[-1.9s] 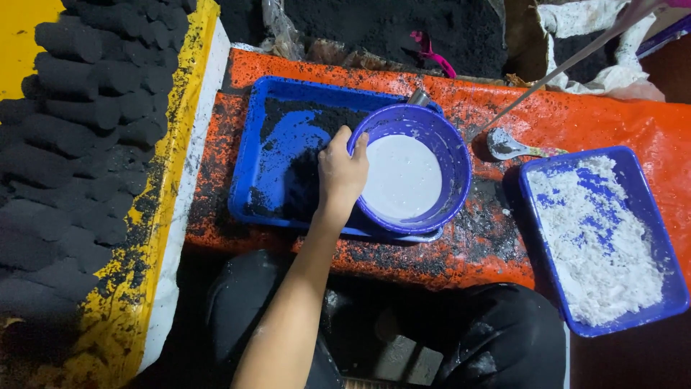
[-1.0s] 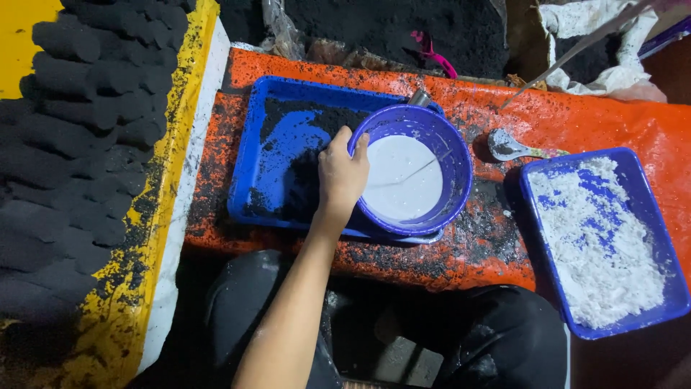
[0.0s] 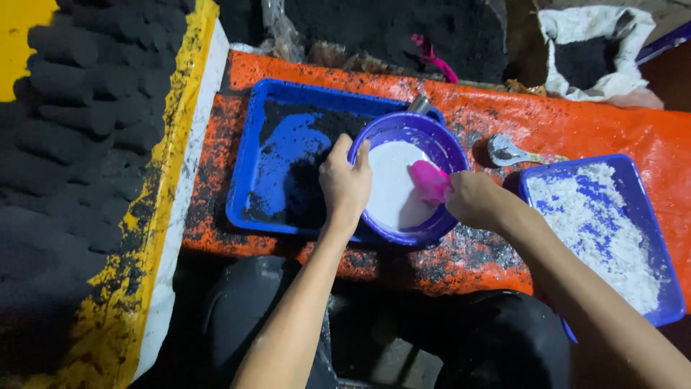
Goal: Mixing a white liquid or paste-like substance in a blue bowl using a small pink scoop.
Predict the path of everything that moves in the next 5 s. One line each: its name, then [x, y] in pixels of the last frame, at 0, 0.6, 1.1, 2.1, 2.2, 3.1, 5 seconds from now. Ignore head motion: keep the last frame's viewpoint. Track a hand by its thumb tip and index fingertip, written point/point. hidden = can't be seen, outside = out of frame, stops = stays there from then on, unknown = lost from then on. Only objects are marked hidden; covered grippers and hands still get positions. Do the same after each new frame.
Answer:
small pink scoop: [430, 182] [401, 192] [407, 192] [519, 111] [523, 110] [600, 65] hidden
right hand: [448, 201]/[450, 207] [417, 217]/[418, 225] [407, 208]/[402, 217] [544, 120]/[575, 151] [554, 117]/[577, 144] [633, 79]/[643, 114] unknown

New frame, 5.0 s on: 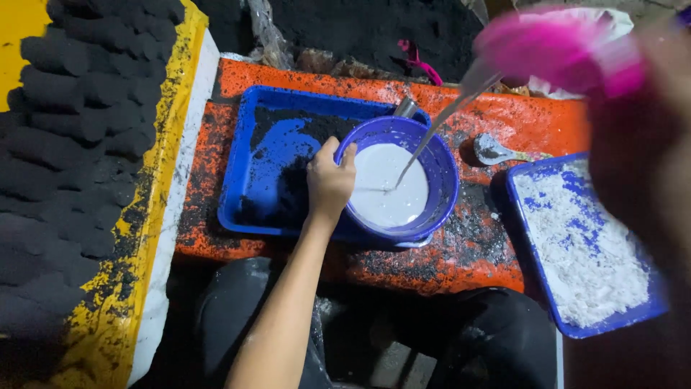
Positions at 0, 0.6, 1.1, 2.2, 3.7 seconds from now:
small pink scoop: hidden [402, 155] [386, 185] [430, 192] [423, 201]

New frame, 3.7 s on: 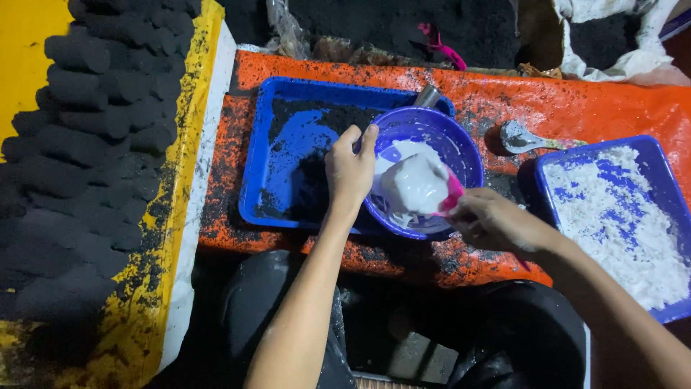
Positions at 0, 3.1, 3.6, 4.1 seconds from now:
small pink scoop: [445, 194] hidden hidden [620, 46]

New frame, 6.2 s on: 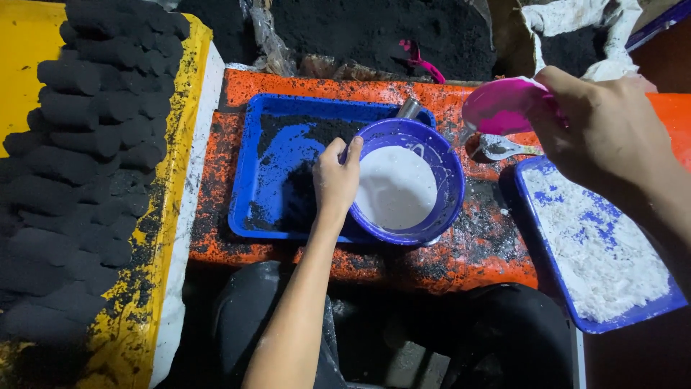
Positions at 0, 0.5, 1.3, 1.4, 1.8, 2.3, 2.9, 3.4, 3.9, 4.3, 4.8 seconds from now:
small pink scoop: [507, 106] [500, 110] [481, 114] [477, 111] [482, 101] [459, 134] [461, 127] [444, 146] [458, 135] [452, 138] [448, 150]
left hand: [357, 139]/[343, 166] [358, 139]/[344, 166] [358, 138]/[342, 166] [359, 139]/[343, 166] [360, 139]/[344, 166] [359, 139]/[348, 166] [358, 138]/[347, 165] [361, 141]/[356, 161] stops
right hand: [533, 95]/[561, 120] [508, 114]/[517, 108] [508, 110]/[509, 97] [505, 107]/[504, 94] [509, 96]/[506, 106] [454, 133]/[471, 139] [477, 141]/[474, 126] [446, 157]/[454, 149] [458, 133]/[471, 137] [468, 148]/[474, 140] [439, 157]/[463, 148]

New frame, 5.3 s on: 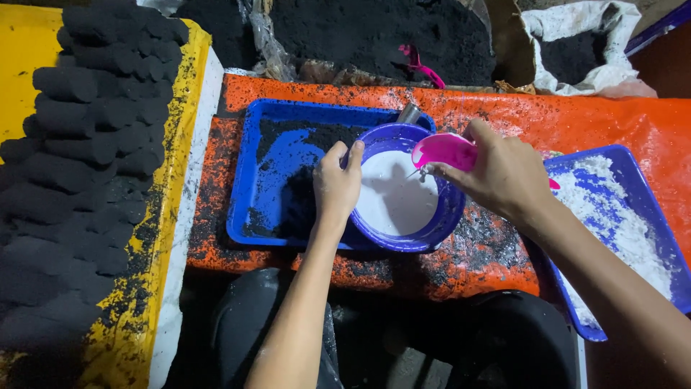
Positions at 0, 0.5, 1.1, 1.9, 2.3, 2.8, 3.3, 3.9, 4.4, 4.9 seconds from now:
small pink scoop: [445, 153] [436, 156] [424, 164] [422, 170] [421, 165] [433, 156] [416, 158] [394, 165] [380, 189] [406, 210]
right hand: [435, 168]/[460, 150] [437, 179]/[455, 145] [441, 185]/[434, 168] [449, 190]/[445, 182] [435, 187]/[433, 175] [456, 167]/[453, 151] [433, 178]/[440, 171] [411, 176]/[413, 181] [395, 197]/[398, 208] [446, 221]/[428, 200]

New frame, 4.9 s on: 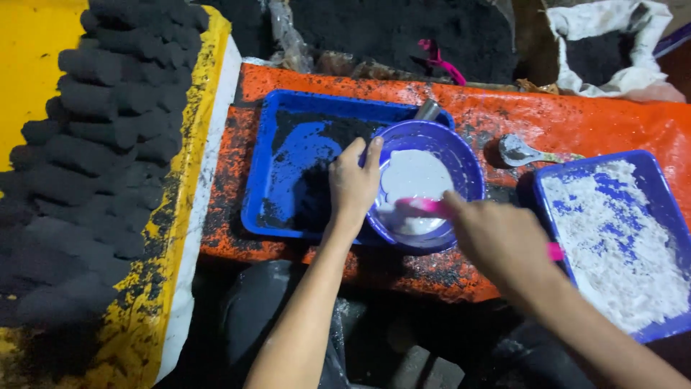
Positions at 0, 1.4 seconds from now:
small pink scoop: [423, 207] [398, 213]
right hand: [465, 220]/[447, 199] [423, 224]/[418, 225]

